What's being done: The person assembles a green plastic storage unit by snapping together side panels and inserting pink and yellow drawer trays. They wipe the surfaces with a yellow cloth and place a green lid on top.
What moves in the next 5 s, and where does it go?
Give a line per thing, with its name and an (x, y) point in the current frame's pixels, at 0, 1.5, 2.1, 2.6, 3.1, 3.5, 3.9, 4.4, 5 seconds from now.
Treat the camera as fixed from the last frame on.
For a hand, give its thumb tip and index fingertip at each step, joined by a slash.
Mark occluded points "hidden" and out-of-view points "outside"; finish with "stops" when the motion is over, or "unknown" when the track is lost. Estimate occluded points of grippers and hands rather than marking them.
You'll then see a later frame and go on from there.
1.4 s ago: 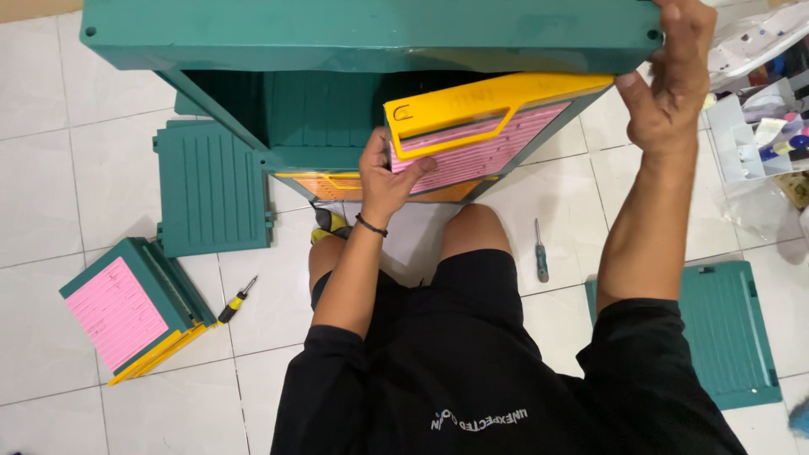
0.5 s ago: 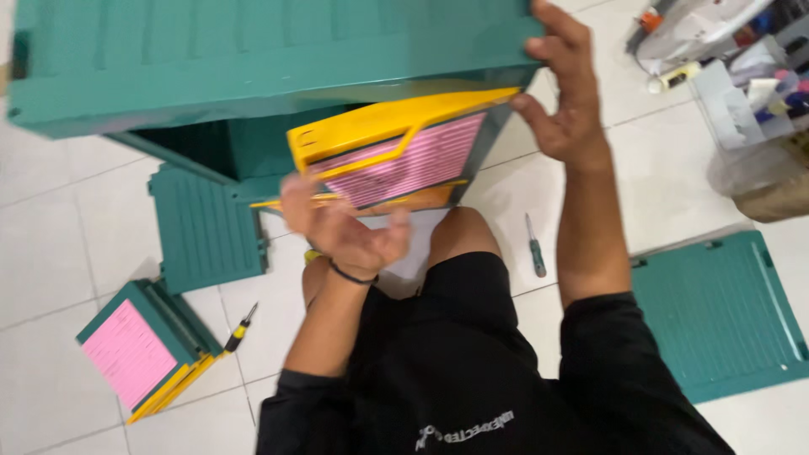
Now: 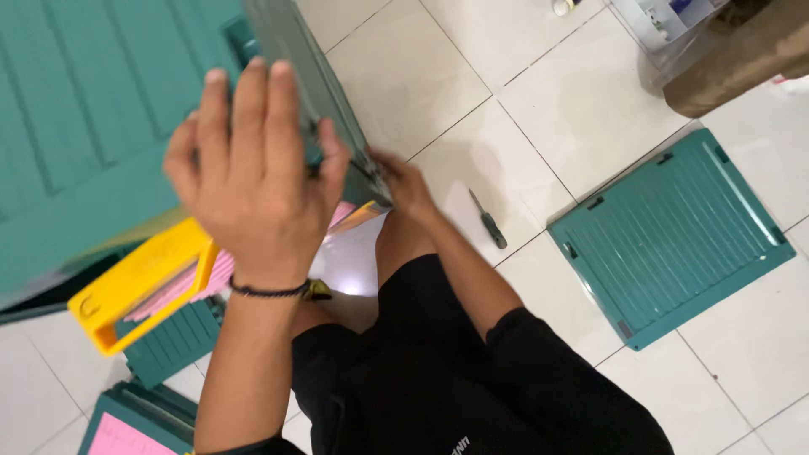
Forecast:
pink door panel with yellow handle: (190, 276) (190, 276) (190, 276) (190, 276) (190, 276) (190, 276) (190, 276) (190, 276) (137, 279)
large green ribbed cabinet lid: (101, 114) (72, 112) (40, 50) (7, 117) outside outside outside outside (30, 108)
left hand: (309, 117)/(282, 58) (321, 186)/(294, 146) (356, 167)/(349, 137) (346, 236)/(219, 188) (303, 137)/(265, 67) (293, 144)/(260, 84) (182, 260)/(30, 274) outside (70, 165)/outside
right hand: (383, 170)/(372, 148) (351, 101)/(284, 134) (365, 122)/(357, 119) (394, 203)/(370, 193) (317, 150)/(327, 160) (318, 146)/(327, 155) (321, 136)/(312, 100) (314, 27)/outside (204, 163)/(205, 140)

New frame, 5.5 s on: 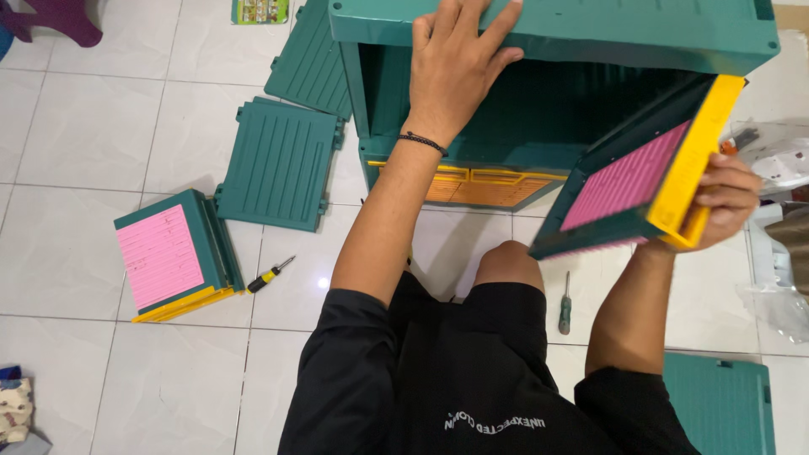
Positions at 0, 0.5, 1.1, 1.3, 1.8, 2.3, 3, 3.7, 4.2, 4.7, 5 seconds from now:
pink door panel with yellow handle: (632, 177) (575, 131) (642, 171) (586, 127) (580, 114) (581, 107) (640, 120) stops
pink door panel with yellow handle: (161, 257) (161, 257) (161, 257) (161, 257) (161, 257) (161, 257) (161, 257) (127, 290) (131, 300) (238, 297) (255, 294)
left hand: (521, 48)/outside (514, 48)/outside (518, 51)/(521, 0) (518, 51)/outside (356, 46)/(311, 6) (370, 76)/(346, 44) (215, 297)/(194, 311) (167, 310)/(185, 311) (175, 329)/(168, 328) (271, 404)/(247, 386) (281, 404)/(261, 387)
right hand: (712, 211)/(701, 195) (570, 109)/(594, 96) (659, 192)/(696, 190) (587, 132)/(608, 106) (565, 143)/(620, 112) (489, 148)/(575, 131) (504, 192)/(564, 172) (492, 226)/(510, 226) (458, 239)/(456, 235) (436, 263)/(432, 257) (379, 282)/(382, 262)

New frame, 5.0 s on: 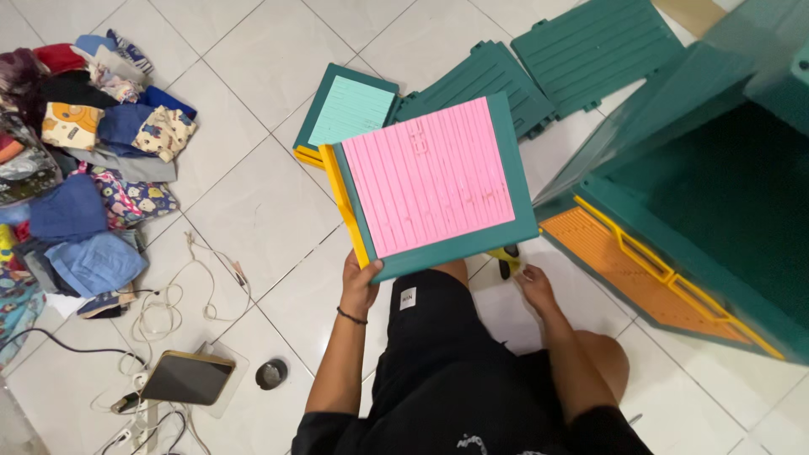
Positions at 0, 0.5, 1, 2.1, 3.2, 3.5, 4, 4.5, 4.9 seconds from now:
pink door panel with yellow handle: (427, 179) (432, 198) (548, 273) (674, 244) (652, 276) (653, 274) (651, 267) (642, 257) (644, 252)
yellow cloth with dark backing: (506, 260) (511, 280) (655, 352) (682, 377) (676, 354) (677, 301) (666, 341) (639, 347) (721, 260)
left hand: (380, 263)/(378, 239) (380, 259)/(380, 240) (473, 283)/(489, 262) (716, 263)/(747, 228) (735, 246)/(733, 251) (730, 249)/(732, 254) (728, 251)/(733, 250) (713, 269)/(743, 241) (715, 259)/(740, 231)
right hand: (509, 263)/(522, 252) (507, 239)/(519, 238) (691, 366)/(691, 369) (762, 380)/(788, 376) (730, 332)/(739, 321) (757, 266)/(765, 263) (731, 324)/(739, 314) (682, 335)/(713, 324) (759, 253)/(768, 242)

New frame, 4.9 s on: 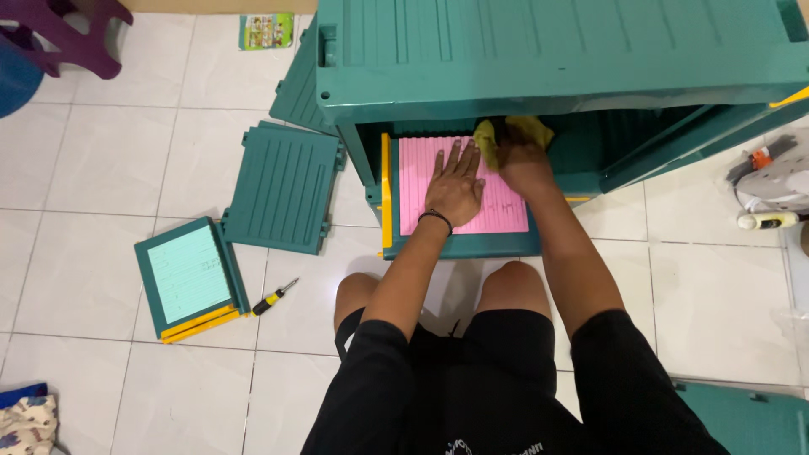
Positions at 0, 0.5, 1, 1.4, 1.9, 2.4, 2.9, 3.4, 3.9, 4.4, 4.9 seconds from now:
yellow cloth with dark backing: (511, 135) (526, 231) (515, 144) (527, 257) (528, 223) (523, 198) (552, 259) (540, 260) (532, 250) (533, 262) (534, 246)
right hand: (499, 150)/(498, 136) (509, 252)/(514, 232) (504, 160)/(505, 155) (515, 279)/(517, 258) (529, 229)/(528, 208) (528, 191)/(536, 193) (597, 253)/(583, 235) (528, 212)/(537, 200) (519, 209)/(529, 213) (527, 234)/(536, 233) (520, 217)/(533, 217)

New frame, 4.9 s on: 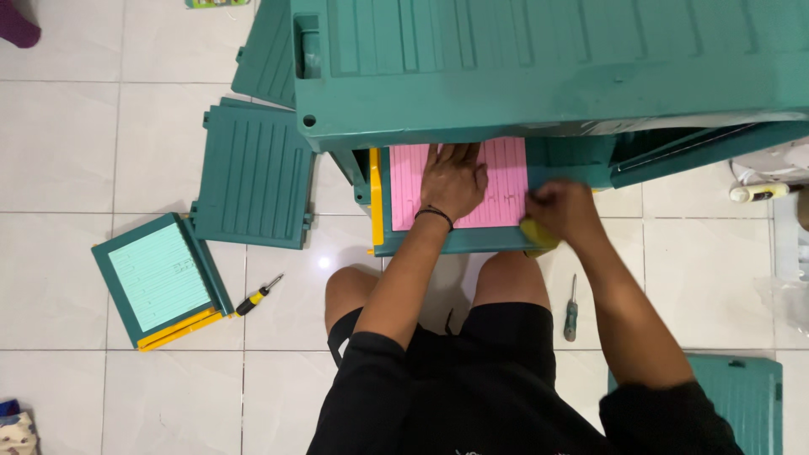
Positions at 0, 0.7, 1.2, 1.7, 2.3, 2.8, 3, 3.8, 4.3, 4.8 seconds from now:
yellow cloth with dark backing: (538, 233) (530, 207) (532, 246) (542, 248) (523, 226) (518, 201) (518, 208) (523, 223) (527, 233) (558, 191)
left hand: (482, 167)/(475, 134) (482, 168)/(476, 145) (482, 166)/(477, 139) (485, 164)/(478, 137) (483, 162)/(476, 146) (483, 162)/(481, 161) (485, 162)/(479, 162) (487, 161)/(480, 165) (485, 158)/(481, 138) (484, 161)/(481, 148)
right hand: (523, 201)/(537, 201) (525, 175)/(526, 165) (528, 206)/(527, 191) (538, 232)/(535, 224) (527, 211)/(528, 207) (520, 174)/(525, 178) (519, 185)/(525, 192) (507, 118)/(513, 117) (525, 229)/(529, 229) (498, 163)/(502, 149)

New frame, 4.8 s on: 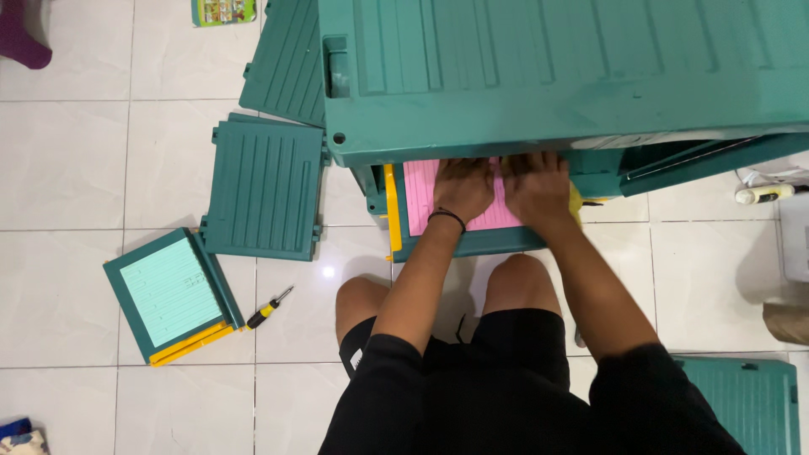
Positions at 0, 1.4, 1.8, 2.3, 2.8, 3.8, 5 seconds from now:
pink door panel with yellow handle: (471, 190) (475, 184) (476, 184) (477, 180) (478, 174) (474, 175) (466, 166)
yellow cloth with dark backing: (569, 197) (574, 175) (549, 228) (568, 188) (552, 208) (543, 225) (560, 164)
left hand: (492, 168)/(488, 155) (486, 173)/(488, 155) (488, 164)/(487, 147) (496, 167)/(492, 144) (494, 166)/(490, 126) (577, 436)/(591, 409) (467, 168)/(464, 137)
right hand: (507, 171)/(511, 156) (488, 140)/(496, 118) (523, 247)/(516, 216) (498, 171)/(497, 147) (519, 220)/(508, 190) (511, 235)/(507, 214) (472, 98)/(488, 80)

